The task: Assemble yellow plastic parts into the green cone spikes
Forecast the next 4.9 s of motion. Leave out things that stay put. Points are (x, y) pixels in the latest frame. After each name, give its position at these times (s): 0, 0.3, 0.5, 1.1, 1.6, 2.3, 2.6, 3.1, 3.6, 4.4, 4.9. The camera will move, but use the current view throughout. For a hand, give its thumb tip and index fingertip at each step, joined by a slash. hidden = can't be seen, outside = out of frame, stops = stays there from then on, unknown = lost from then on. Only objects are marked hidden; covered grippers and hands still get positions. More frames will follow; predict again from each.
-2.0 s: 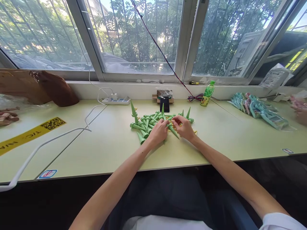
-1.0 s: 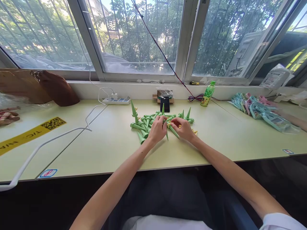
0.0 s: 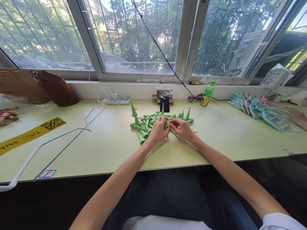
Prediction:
right hand: (170, 125)/(169, 125) (170, 125)/(169, 125) (170, 124)/(169, 126) (170, 123)/(173, 129) (169, 125)/(172, 129) (170, 123)/(175, 130) (170, 122)/(176, 131) (172, 120)/(175, 128) (170, 124)/(171, 125) (169, 125)/(172, 129) (170, 123)/(171, 126)

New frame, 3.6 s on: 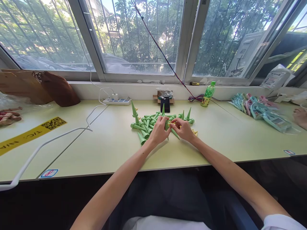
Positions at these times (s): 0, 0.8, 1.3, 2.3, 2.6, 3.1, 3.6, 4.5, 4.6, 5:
right hand: (171, 124)/(172, 125) (170, 125)/(173, 129) (170, 124)/(171, 127) (170, 124)/(172, 129) (170, 125)/(173, 129) (170, 124)/(173, 129) (170, 123)/(173, 129) (170, 125)/(172, 128) (170, 125)/(173, 129) (171, 123)/(177, 131)

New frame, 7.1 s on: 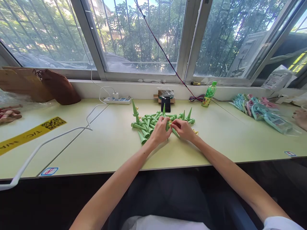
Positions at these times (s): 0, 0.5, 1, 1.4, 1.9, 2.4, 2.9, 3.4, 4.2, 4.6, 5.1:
green cone spike: (168, 126) (168, 126) (168, 127) (168, 126) (168, 126) (169, 123) (168, 124) (167, 122) (166, 121) (150, 120) (124, 117)
left hand: (170, 127)/(171, 121) (171, 127)/(172, 121) (171, 128)/(172, 121) (171, 127)/(172, 121) (171, 127)/(172, 121) (169, 124)/(173, 120) (171, 124)/(173, 123) (170, 123)/(171, 123) (168, 124)/(164, 128) (154, 123)/(149, 128) (128, 116)/(127, 121)
right hand: (171, 125)/(172, 127) (171, 125)/(173, 128) (173, 121)/(175, 128) (172, 124)/(174, 129) (172, 124)/(175, 129) (175, 118)/(179, 126) (175, 118)/(180, 128) (173, 119)/(178, 128) (172, 121)/(175, 130) stops

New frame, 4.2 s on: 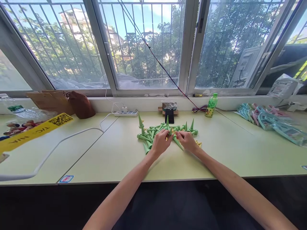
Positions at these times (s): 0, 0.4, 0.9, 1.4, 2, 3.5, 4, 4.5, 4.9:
green cone spike: (170, 132) (154, 131) (131, 128) (135, 129) (136, 130) stops
green cone spike: (142, 137) (142, 137) (142, 137) (142, 137) (142, 137) (142, 137) (143, 140) (143, 128) (163, 128)
left hand: (172, 135)/(168, 139) (159, 134)/(154, 139) (136, 128)/(135, 132) (141, 130)/(138, 135) (141, 134)/(139, 136) (143, 136)/(135, 139) (143, 143)/(145, 142) (146, 133)/(142, 134) (167, 131)/(163, 135)
right hand: (175, 132)/(179, 140) (176, 132)/(179, 141) (176, 132)/(179, 141) (175, 133)/(179, 141) (175, 133)/(179, 142) (175, 134)/(179, 142) (175, 134)/(178, 142) (174, 135)/(178, 142) (168, 142)/(168, 144)

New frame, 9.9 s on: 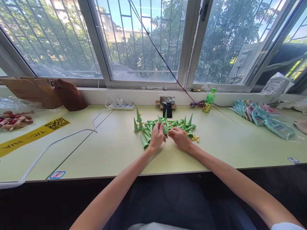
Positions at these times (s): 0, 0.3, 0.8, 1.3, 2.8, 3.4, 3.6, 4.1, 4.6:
green cone spike: (163, 127) (164, 128) (167, 131) stops
left hand: (164, 123)/(165, 126) (166, 124)/(167, 127) (171, 126)/(166, 130) (171, 126)/(164, 130) (169, 126)/(166, 130) (171, 136)/(170, 130) stops
right hand: (169, 134)/(167, 136) (172, 130)/(170, 130) (175, 129)/(172, 129) (173, 132)/(172, 132) (171, 132)/(171, 131) (171, 132)/(172, 135) (172, 132)/(172, 135) (173, 130)/(171, 131) (173, 130)/(171, 131)

